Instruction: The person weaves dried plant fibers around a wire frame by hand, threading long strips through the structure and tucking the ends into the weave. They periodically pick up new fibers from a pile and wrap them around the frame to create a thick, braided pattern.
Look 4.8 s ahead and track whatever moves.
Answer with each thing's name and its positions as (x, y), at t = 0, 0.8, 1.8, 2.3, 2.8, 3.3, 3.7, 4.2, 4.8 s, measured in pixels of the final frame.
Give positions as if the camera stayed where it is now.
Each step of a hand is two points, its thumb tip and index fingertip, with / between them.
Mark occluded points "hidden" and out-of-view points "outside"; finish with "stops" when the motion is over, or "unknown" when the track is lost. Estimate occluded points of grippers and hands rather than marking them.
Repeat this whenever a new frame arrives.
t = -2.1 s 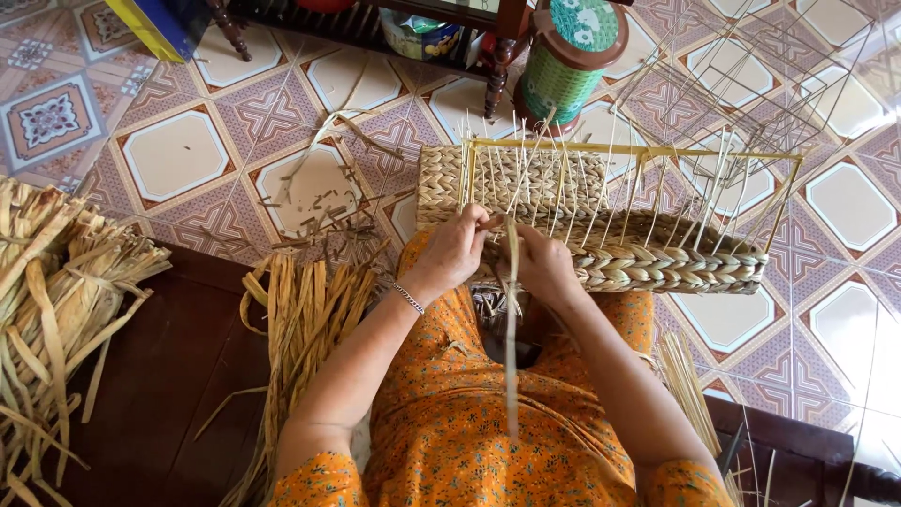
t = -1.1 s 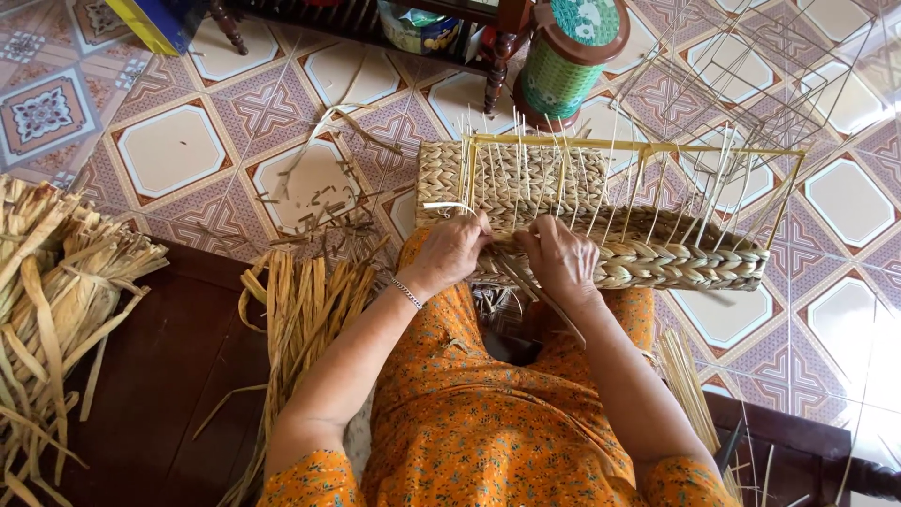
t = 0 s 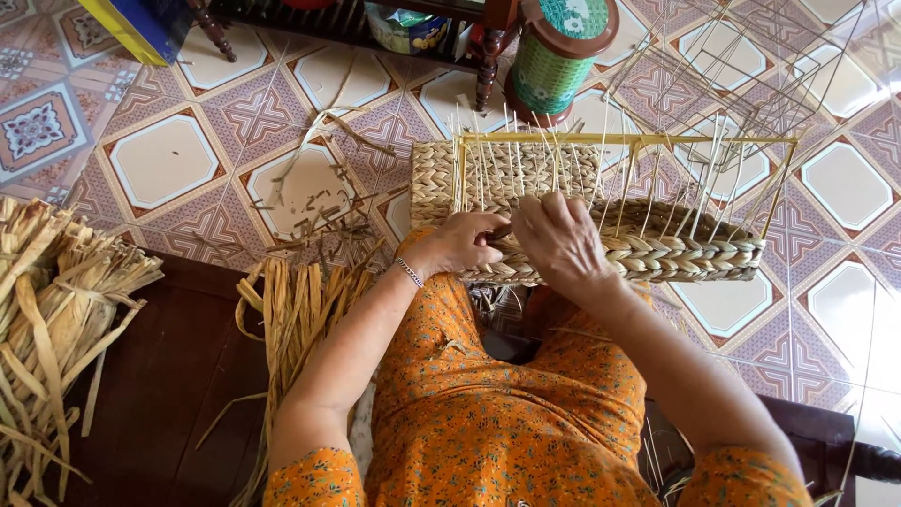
wire basket frame with braided weave: (612, 215) (614, 211) (608, 205) (617, 207) (617, 207) (617, 208) (627, 196) (618, 202) (615, 204)
pale dried fiber strip: hidden hidden (584, 290) (584, 290) (584, 290) (584, 290) (622, 286) (630, 300) (539, 270)
long brown dried fiber strip: hidden hidden hidden (444, 281) (596, 329) (684, 249) (673, 230) (653, 235) (653, 225)
left hand: (502, 258)/(516, 226) (502, 218)/(499, 221) (325, 308)/(319, 314) (429, 317)/(433, 303) (501, 321)/(502, 293) (504, 219)/(496, 213) (491, 227)/(491, 237) (504, 210)/(497, 207) (509, 223)/(522, 222)
right hand: (529, 218)/(522, 211) (520, 231)/(551, 244) (571, 242)/(586, 243) (493, 281)/(478, 253) (705, 200)/(691, 195) (631, 222)/(634, 214) (515, 224)/(525, 220) (519, 234)/(525, 229) (585, 211)/(581, 216)

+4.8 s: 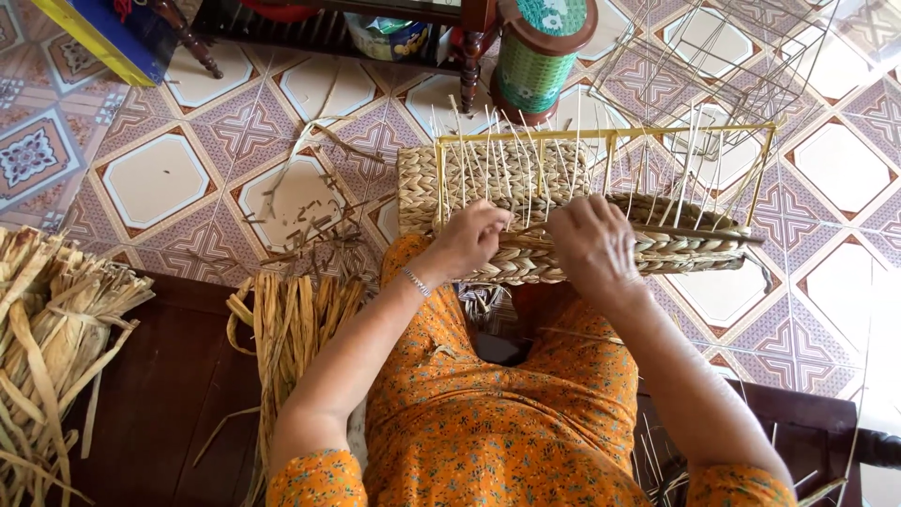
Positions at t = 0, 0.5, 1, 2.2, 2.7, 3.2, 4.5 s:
pale dried fiber strip: (521, 278) (455, 259) (524, 250) hidden hidden hidden hidden
long brown dried fiber strip: (633, 227) (607, 224) (580, 244) (615, 228) (557, 229) (545, 228) (552, 225)
left hand: (493, 230)/(506, 228) (512, 227)/(510, 229) (504, 222)/(496, 220) (536, 258)/(512, 249) (531, 255)/(531, 215) (520, 238)/(517, 232) (528, 240)/(541, 227)
right hand: (566, 216)/(561, 221) (551, 223)/(559, 228) (535, 239)/(565, 254) (565, 225)/(582, 234) (567, 224)/(572, 231) (538, 227)/(556, 224) (570, 226)/(561, 228)

